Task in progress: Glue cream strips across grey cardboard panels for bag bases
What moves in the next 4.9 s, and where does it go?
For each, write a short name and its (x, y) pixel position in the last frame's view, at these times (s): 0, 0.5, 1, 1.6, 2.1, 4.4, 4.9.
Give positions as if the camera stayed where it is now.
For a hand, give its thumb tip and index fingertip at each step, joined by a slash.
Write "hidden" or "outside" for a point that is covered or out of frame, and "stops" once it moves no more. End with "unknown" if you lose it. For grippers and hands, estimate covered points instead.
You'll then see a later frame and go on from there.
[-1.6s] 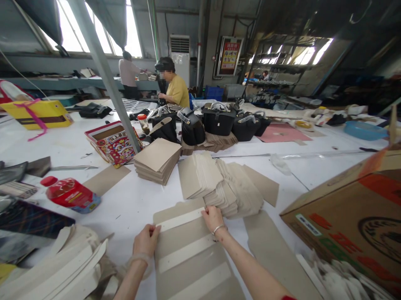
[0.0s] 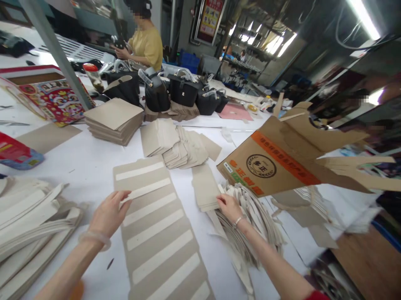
bunch of narrow cream strips: (227, 233) (227, 233) (222, 240) (233, 233) (240, 272) hidden hidden
left hand: (131, 199)/(131, 195) (167, 277)/(166, 268) (169, 299)/(168, 288) (207, 294)/(202, 279) (221, 297)/(212, 270) unknown
right hand: (218, 199)/(215, 201) (229, 247)/(225, 235) (229, 247)/(225, 243) (229, 241)/(228, 238) (223, 261)/(224, 264) unknown

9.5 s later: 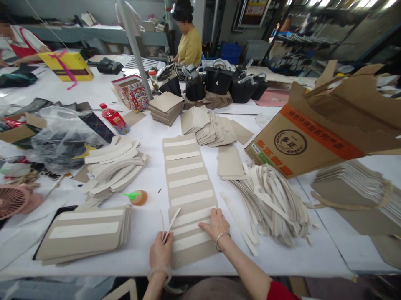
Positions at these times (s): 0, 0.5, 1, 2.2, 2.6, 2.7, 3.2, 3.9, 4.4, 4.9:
bunch of narrow cream strips: (165, 237) (166, 238) (172, 232) (160, 215) (159, 216) (160, 215) (151, 219) (172, 226) (164, 237) (161, 217)
narrow cream strip: hidden hidden (187, 226) (191, 200) (190, 198) (188, 199) (178, 212) (190, 206) (191, 222) (194, 202)
left hand: (171, 234)/(169, 239) (177, 236)/(173, 241) (182, 229)/(183, 241) (170, 211)/(169, 215) (169, 212)/(167, 216) (170, 212)/(168, 216) (160, 213)/(162, 218) (186, 219)/(187, 225) (180, 232)/(178, 246) (171, 214)/(171, 223)
right hand: (202, 224)/(211, 215) (193, 218)/(196, 223) (193, 219)/(192, 216) (213, 199)/(215, 205) (209, 200)/(211, 208) (204, 203)/(207, 212) (197, 211)/(199, 222) (197, 217)/(198, 223) (202, 234)/(203, 236) (212, 202)/(214, 206)

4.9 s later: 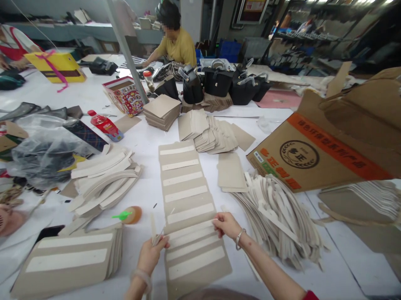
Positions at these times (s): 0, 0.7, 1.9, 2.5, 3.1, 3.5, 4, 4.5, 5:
bunch of narrow cream strips: (155, 240) (156, 236) (157, 235) (159, 236) (157, 245) (165, 244) (158, 241) (157, 231) (150, 226)
narrow cream strip: (191, 230) (190, 224) (190, 223) (190, 223) (186, 223) stops
narrow cream strip: hidden hidden hidden hidden (176, 224) (181, 232) (184, 236) (175, 239) (186, 216)
left hand: (167, 236)/(167, 246) (165, 232)/(166, 239) (166, 230)/(166, 240) (166, 231)/(165, 237) (166, 238)/(162, 245) (179, 244)/(176, 248) (165, 237)/(163, 252) (177, 226)/(178, 235) (164, 221)/(164, 229)
right hand: (212, 222)/(215, 225) (212, 215)/(215, 220) (213, 215)/(215, 219) (212, 215)/(215, 220) (196, 218)/(196, 215) (189, 229)/(187, 222) (201, 223)/(202, 218) (177, 239)/(174, 229) (206, 208)/(209, 212)

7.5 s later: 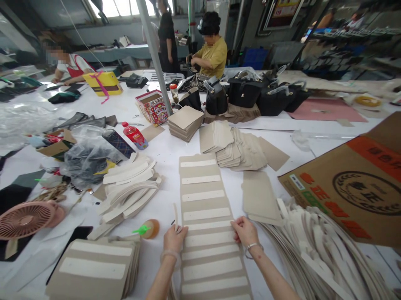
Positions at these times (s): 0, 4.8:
bunch of narrow cream strips: (177, 228) (159, 272)
left hand: (185, 227)/(183, 233) (176, 275)/(176, 292)
right hand: (232, 222)/(235, 225) (245, 287)/(247, 286)

